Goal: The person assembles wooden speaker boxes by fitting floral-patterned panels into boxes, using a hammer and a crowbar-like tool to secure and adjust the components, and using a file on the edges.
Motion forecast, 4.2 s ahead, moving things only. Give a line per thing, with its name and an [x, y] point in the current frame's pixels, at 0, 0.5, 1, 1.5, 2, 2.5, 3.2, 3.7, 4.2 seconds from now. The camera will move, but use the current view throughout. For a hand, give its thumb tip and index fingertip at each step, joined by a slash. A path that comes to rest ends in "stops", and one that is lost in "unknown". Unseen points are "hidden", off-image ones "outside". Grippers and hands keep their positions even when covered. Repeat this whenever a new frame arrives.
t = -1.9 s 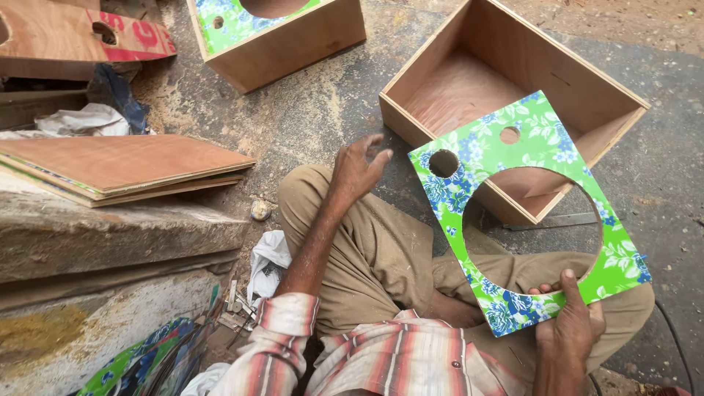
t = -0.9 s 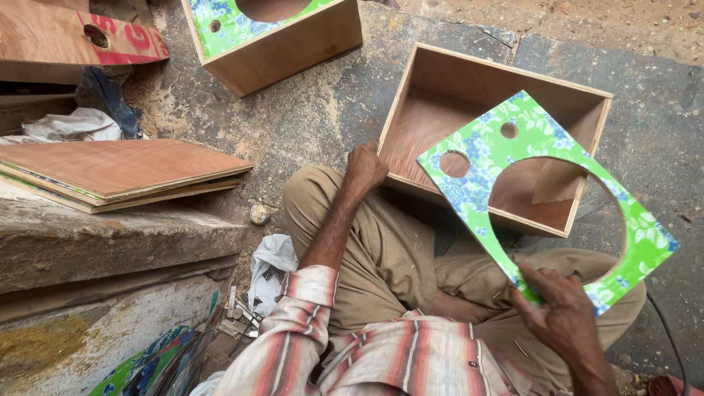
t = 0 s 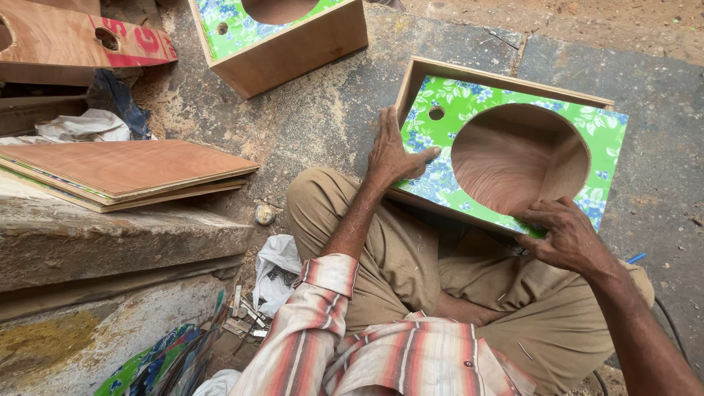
green floral panel with round holes: [508, 156] [501, 140] [582, 148] outside outside [701, 190] [536, 152] [507, 134] [499, 131]
open plywood box: [500, 148] [491, 143] [501, 142] [484, 121] [475, 87] [488, 105] [520, 139] [507, 136] [500, 134]
left hand: [435, 155]/[386, 108] [392, 158]/[382, 110] [397, 159]/[367, 134] [449, 176]/[428, 173] [514, 113]/[485, 75] [451, 186]/[467, 176] [398, 157]/[388, 138] [402, 153]/[389, 127] [387, 151]/[377, 125]
right hand: [520, 239]/[515, 213] [517, 224]/[509, 202] [555, 246]/[563, 235] outside [651, 339]/[678, 341] [617, 298]/[645, 295] [535, 241]/[543, 219] [513, 215]/[517, 194] [488, 214]/[512, 185]

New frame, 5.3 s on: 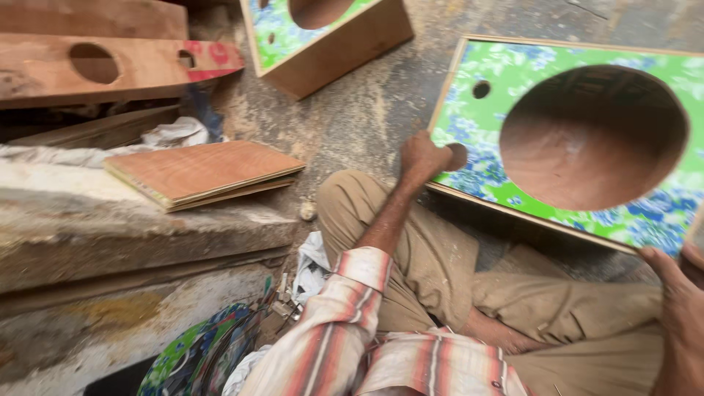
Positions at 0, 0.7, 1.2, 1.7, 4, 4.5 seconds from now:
green floral panel with round holes: [572, 137] [525, 114] [539, 114] [518, 131] [555, 143] [556, 137]
open plywood box: [572, 143] [529, 117] [539, 118] [520, 133] [555, 144] [555, 141]
left hand: [441, 152]/[431, 146] [395, 133]/[395, 129] [408, 130]/[398, 120] [405, 144]/[400, 135] [447, 155]/[436, 148] [428, 140]/[429, 102]
right hand: [643, 250]/[674, 242] [604, 244]/[622, 238] [603, 241]/[635, 229] [690, 50]/outside unknown

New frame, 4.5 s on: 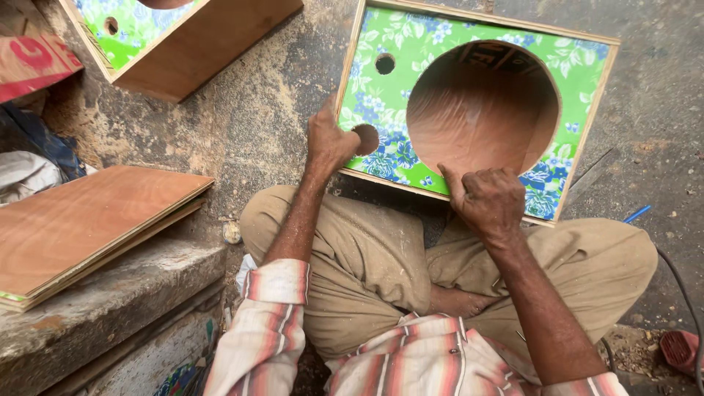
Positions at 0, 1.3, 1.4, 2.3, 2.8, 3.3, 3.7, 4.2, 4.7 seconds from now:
green floral panel with round holes: [471, 110] [532, 145] [539, 148] [521, 132] [513, 130] [523, 126] [519, 127] [531, 120] [536, 130]
open plywood box: [471, 113] [454, 111] stops
flat metal file: hidden [577, 142] [572, 133] [624, 62] [616, 113] [671, 116] [651, 122] [634, 130] [628, 166]
left hand: [344, 136]/[333, 91] [513, 247]/[507, 221] [521, 224]/[513, 185] [562, 182]/[507, 189] [562, 183]/[510, 187] [571, 181]/[516, 185] [566, 181]/[510, 186] [576, 183]/[520, 187] [574, 181]/[520, 186]
right hand: [443, 170]/[469, 193] [539, 163]/[555, 156] [543, 153]/[566, 147] [615, 91]/[611, 93] [618, 141]/[612, 140] [662, 159]/[657, 144] [645, 165]/[651, 156] [632, 164]/[630, 154] [632, 200]/[630, 193]

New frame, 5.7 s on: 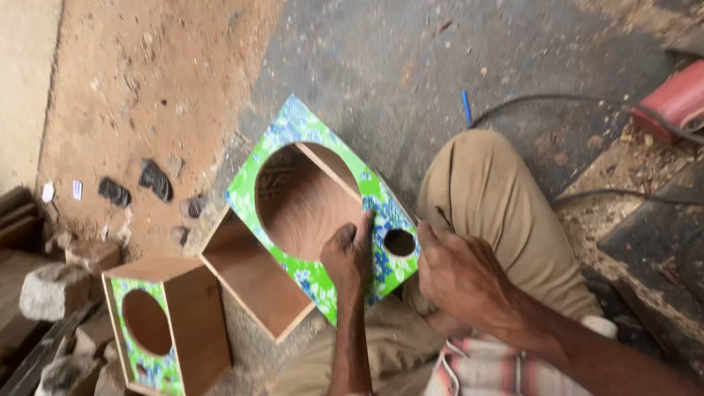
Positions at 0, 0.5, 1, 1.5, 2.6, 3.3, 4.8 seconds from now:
green floral panel with round holes: [321, 211] [317, 221] [320, 214] [316, 229] [316, 217] [318, 250] [317, 230]
flat metal file: [405, 211] [398, 182] [391, 195] [401, 220] hidden [405, 184] [395, 140]
left hand: [367, 203]/[354, 235] [358, 221]/[354, 254] [372, 217]/[356, 250] [371, 222]/[357, 252] [366, 231]/[353, 263] [347, 243]/[332, 239] [362, 307]/[363, 301]
right hand: [426, 252]/[425, 223] [421, 211]/[420, 204] [407, 227]/[411, 221] [422, 199]/[427, 196] [410, 248]/[414, 237] [434, 210]/[427, 198] [441, 167]/[439, 155]

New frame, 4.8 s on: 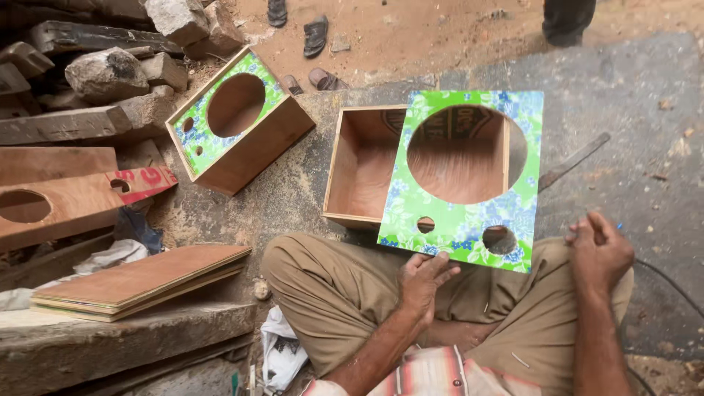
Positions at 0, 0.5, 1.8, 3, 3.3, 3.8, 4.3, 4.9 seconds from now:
green floral panel with round holes: [464, 176] [449, 191] [426, 171] [418, 168] [414, 167] [433, 170] [438, 181] [440, 179]
open plywood box: [420, 167] [420, 167] [425, 175] [417, 168] [413, 167] [433, 171] [442, 182] [442, 180]
left hand: [442, 253]/[440, 252] [404, 257]/[400, 247] [357, 202]/[342, 176] [346, 197]/[337, 193] [345, 196]/[333, 191] [353, 193]/[340, 180] stops
right hand: [583, 220]/[587, 211] [529, 240]/[537, 214] [431, 228]/[458, 220] [404, 207]/[434, 220] [408, 205]/[429, 216] [427, 207]/[445, 222] [490, 142]/[485, 116] [495, 135]/[487, 117]

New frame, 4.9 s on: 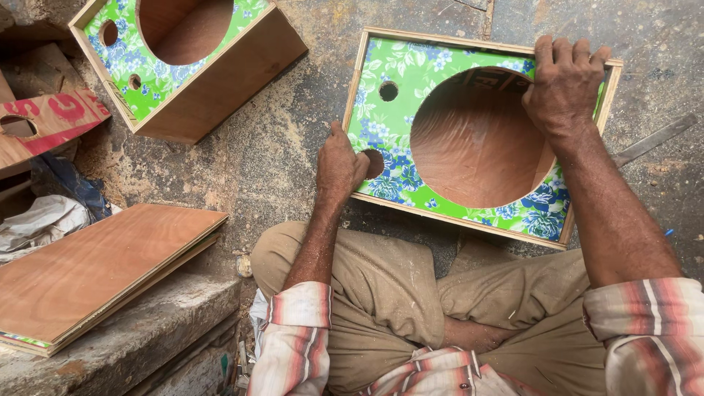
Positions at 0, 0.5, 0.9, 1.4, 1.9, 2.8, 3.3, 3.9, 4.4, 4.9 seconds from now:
green floral panel with round holes: [471, 137] [462, 129] [496, 149] [492, 136] [494, 138] [451, 135] [444, 135] [447, 135] [460, 129] [481, 89]
open plywood box: [473, 140] [463, 131] [496, 150] [493, 138] [494, 139] [449, 136] [442, 134] [446, 136] [460, 132] [481, 93]
left hand: [355, 156]/[338, 128] [356, 155]/[340, 128] [382, 170]/[360, 128] [374, 168]/[362, 122] [378, 168]/[361, 123] [356, 165]/[350, 132] [344, 168]/[339, 140] [345, 164]/[327, 134] [381, 196]/[349, 162] [479, 196]/[424, 185]
right hand: [553, 76]/[551, 48] [515, 159]/[532, 134] [464, 218]/[493, 228] [460, 216]/[491, 219] [460, 213]/[491, 215] [449, 207]/[482, 213] [443, 205]/[477, 212] [443, 206]/[468, 202] [588, 294]/[611, 288] [673, 348]/[688, 352]

